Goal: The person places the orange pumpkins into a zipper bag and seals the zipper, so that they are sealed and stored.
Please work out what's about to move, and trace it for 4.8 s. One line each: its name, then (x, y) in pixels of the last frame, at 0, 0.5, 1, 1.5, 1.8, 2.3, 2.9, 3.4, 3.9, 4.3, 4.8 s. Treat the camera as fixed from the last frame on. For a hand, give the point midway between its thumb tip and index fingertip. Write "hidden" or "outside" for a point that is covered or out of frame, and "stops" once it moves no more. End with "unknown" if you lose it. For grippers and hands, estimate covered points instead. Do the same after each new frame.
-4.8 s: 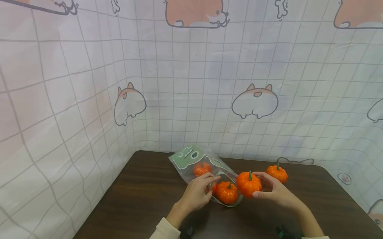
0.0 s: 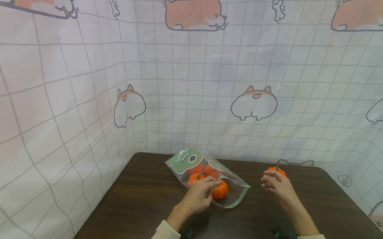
small orange pumpkin: (276, 174) (276, 174) (276, 174) (276, 174) (276, 174) (276, 176) (276, 176) (277, 176) (276, 178) (274, 180) (268, 179)
right hand: (260, 171) (266, 172) (276, 173) (281, 175) (279, 174) (276, 172) (276, 173) (276, 173) (275, 175) (272, 177) (267, 176)

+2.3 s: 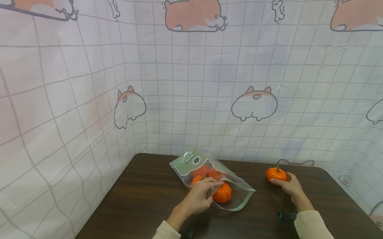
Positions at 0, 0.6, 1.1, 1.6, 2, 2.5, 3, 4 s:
small orange pumpkin: (276, 176) (277, 176) (277, 176) (276, 179) (274, 181) (268, 179) (261, 185) (249, 204)
right hand: (276, 173) (276, 173) (277, 173) (275, 175) (273, 177) (267, 176) (261, 182) (249, 198)

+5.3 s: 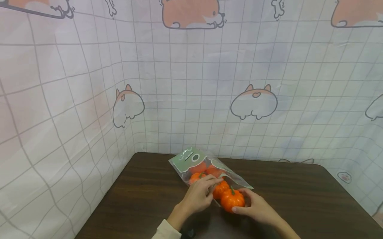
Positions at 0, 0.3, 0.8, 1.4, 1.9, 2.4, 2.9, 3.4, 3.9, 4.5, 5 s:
clear zipper bag with green print: (208, 173) (208, 173) (207, 173) (207, 173) (207, 173) (204, 173) (201, 172) (199, 172) (199, 172) (200, 173) (202, 176)
small orange pumpkin: (221, 190) (220, 189) (220, 187) (219, 185) (218, 185) (211, 176) (205, 172) (203, 173) (203, 174) stops
small orange pumpkin: (233, 200) (231, 199) (229, 196) (229, 195) (228, 197) (225, 194) (220, 189) (219, 188) (220, 187) (220, 183) (223, 183)
small orange pumpkin: (214, 173) (213, 170) (211, 168) (211, 167) (210, 167) (205, 165) (201, 162) stops
small orange pumpkin: (198, 179) (198, 179) (196, 178) (195, 178) (195, 178) (191, 178) (186, 179) (185, 179) (186, 180) (188, 183) (191, 183)
left hand: (216, 184) (217, 184) (217, 184) (217, 184) (217, 185) (218, 185) (217, 186) (217, 186) (219, 189) (227, 194) (214, 196)
right hand: (232, 196) (230, 194) (229, 192) (232, 194) (233, 198) (230, 195) (226, 194) (227, 190) (231, 179) (237, 176) (241, 175)

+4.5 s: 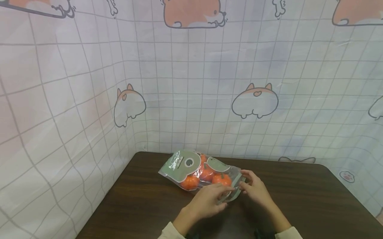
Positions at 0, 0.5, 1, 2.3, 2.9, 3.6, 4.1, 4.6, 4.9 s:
small orange pumpkin: (221, 182) (224, 182) (223, 181) (225, 180) (227, 181) (226, 181) (227, 182) stops
left hand: (228, 193) (215, 195) (220, 200) (221, 189) (218, 190) (216, 187) (214, 184) (212, 182) (211, 181)
right hand: (238, 175) (242, 175) (235, 181) (224, 192) (229, 188) (231, 187) (233, 187) stops

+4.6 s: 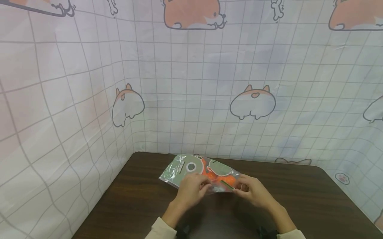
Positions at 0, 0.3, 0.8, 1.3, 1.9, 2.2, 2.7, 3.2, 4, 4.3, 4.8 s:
small orange pumpkin: (203, 163) (204, 163) (205, 163) (207, 163) (208, 163) (208, 164) stops
left hand: (210, 183) (209, 181) (207, 180) (207, 180) (206, 179) (205, 178) (203, 176) (201, 175) stops
right hand: (232, 188) (233, 187) (236, 187) (239, 187) (241, 187) (243, 186) (245, 185) (248, 184) (251, 184) stops

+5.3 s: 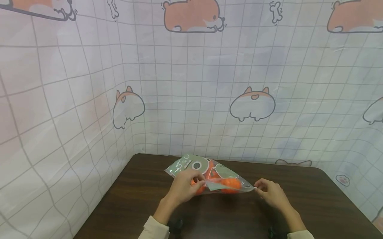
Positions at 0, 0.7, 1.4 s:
clear zipper bag with green print: (209, 175) (209, 181) (210, 186)
small orange pumpkin: (211, 166) (208, 165) (202, 166)
small orange pumpkin: (197, 186) (200, 189) (202, 193)
left hand: (203, 180) (213, 198) (224, 215)

